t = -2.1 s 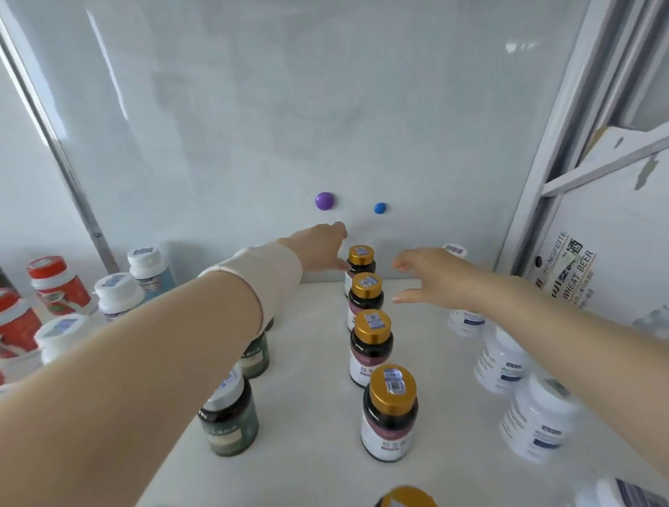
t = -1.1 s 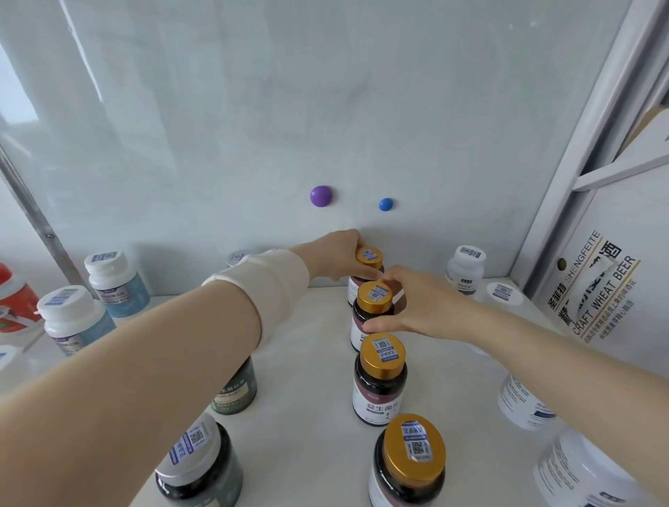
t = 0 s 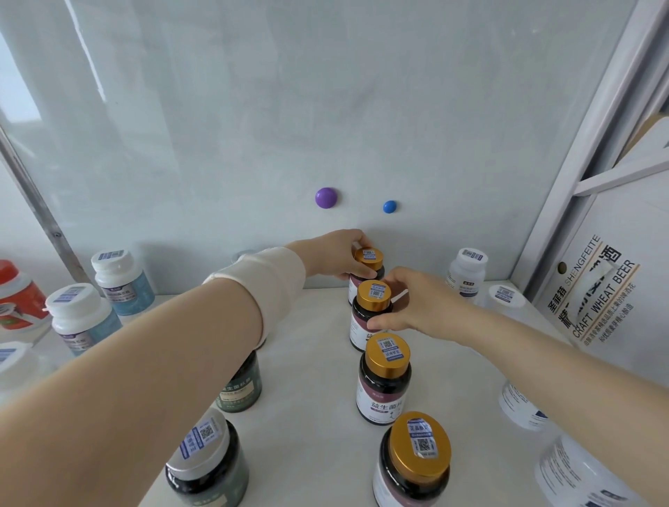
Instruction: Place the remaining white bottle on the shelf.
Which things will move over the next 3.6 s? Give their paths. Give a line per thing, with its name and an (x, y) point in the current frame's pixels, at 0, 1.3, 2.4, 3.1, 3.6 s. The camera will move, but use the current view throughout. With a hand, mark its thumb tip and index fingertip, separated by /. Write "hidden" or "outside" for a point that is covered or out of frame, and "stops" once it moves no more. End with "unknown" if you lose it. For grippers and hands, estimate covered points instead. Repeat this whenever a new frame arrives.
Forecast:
green bottle with silver cap: (207, 463) (207, 463) outside outside outside
left hand: (375, 273)/(371, 250) (180, 446)/(187, 360) (204, 500)/(212, 400) outside outside
right hand: (361, 322)/(371, 288) outside outside outside outside

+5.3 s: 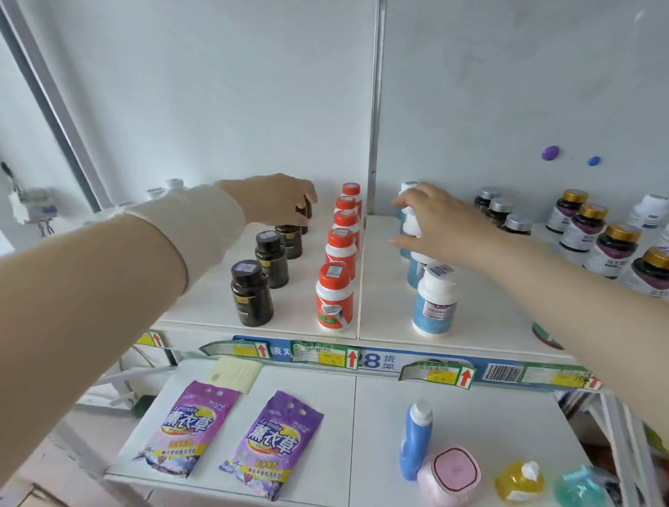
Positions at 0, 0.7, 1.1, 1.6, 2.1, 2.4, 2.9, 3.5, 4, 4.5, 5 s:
left hand: (313, 225)/(320, 202) (338, 247)/(345, 219) (344, 253)/(348, 232) (346, 253)/(350, 230) (247, 221)/(261, 196) (224, 238)/(239, 214) (246, 300)/(250, 269) (261, 308)/(259, 276) (263, 305)/(264, 273) (208, 267)/(216, 232) (148, 230)/(165, 207)
right hand: (386, 234)/(391, 196) (317, 297)/(346, 263) (320, 318)/(341, 288) (322, 314)/(343, 280) (304, 227)/(313, 197) (284, 234)/(291, 206) (252, 240)/(281, 221) (262, 248)/(273, 228) (263, 247)/(277, 226) (236, 223)/(254, 195) (166, 254)/(187, 217)

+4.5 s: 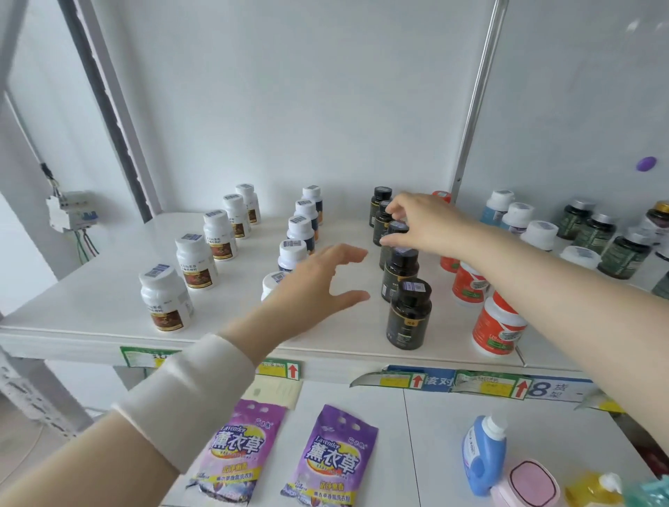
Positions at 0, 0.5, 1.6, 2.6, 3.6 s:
white bottle with navy and orange label: (274, 285) (274, 285) (282, 306) (284, 301) (284, 301)
left hand: (368, 291)/(367, 251) (277, 247)/(287, 220) (300, 263)/(307, 232) (178, 246)/(192, 216) (194, 269)/(200, 242)
right hand: (377, 239)/(386, 207) (314, 275)/(325, 233) (267, 330)/(289, 296) (153, 311)/(188, 271) (159, 328)/(195, 291)

